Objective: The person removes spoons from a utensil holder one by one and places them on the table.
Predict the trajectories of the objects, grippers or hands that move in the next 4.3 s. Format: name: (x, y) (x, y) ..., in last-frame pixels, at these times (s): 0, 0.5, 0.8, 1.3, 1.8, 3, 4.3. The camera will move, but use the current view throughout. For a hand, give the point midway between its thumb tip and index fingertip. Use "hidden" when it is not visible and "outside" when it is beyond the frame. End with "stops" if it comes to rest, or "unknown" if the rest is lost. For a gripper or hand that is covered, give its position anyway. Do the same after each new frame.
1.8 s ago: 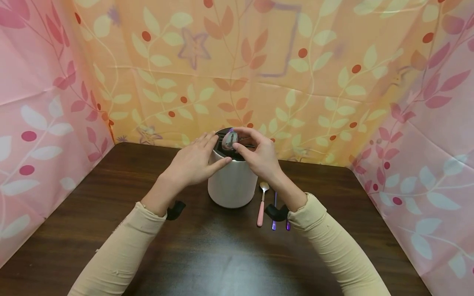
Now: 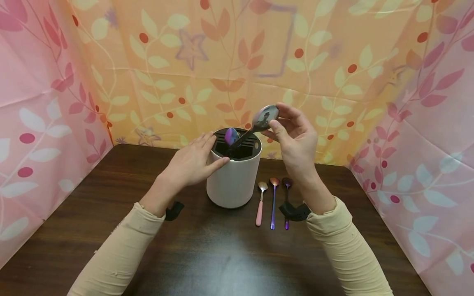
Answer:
silver spoon with dark patterned handle: (253, 129) (277, 125) (293, 126) (305, 141) (305, 166) (306, 200) (300, 203)
right hand: (272, 113) (304, 108) (325, 109) (344, 125) (334, 144) (312, 171) (304, 179)

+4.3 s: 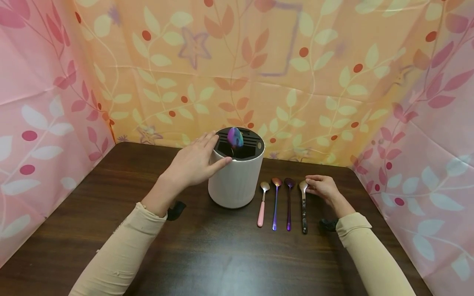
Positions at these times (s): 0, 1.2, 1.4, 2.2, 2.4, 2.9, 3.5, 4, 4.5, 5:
silver spoon with dark patterned handle: (304, 206) (305, 219) stops
iridescent purple spoon with ornate handle: (236, 139) (236, 139) (236, 139) (235, 138) (234, 138) (234, 138) (241, 137) (248, 134) (260, 129) (270, 126)
right hand: (306, 179) (301, 153) (289, 145) (240, 132) (236, 132) (234, 134) (242, 132) (251, 126) (267, 117) (289, 106)

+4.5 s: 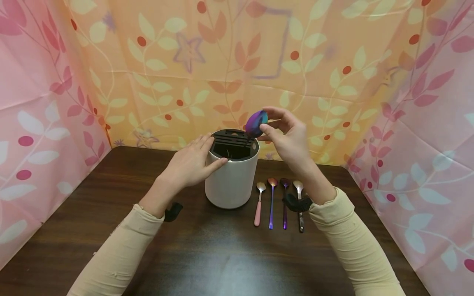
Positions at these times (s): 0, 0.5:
iridescent purple spoon with ornate handle: (253, 129) (262, 126)
right hand: (260, 118) (281, 107)

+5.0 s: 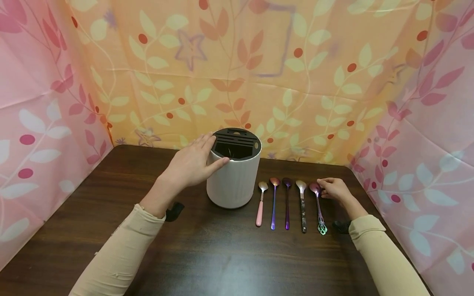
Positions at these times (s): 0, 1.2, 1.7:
right hand: (319, 182) (290, 140) (251, 138)

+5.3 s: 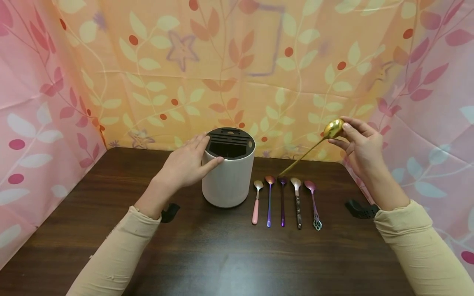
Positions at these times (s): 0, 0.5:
gold spoon: (314, 146) (330, 189)
right hand: (342, 121) (341, 158)

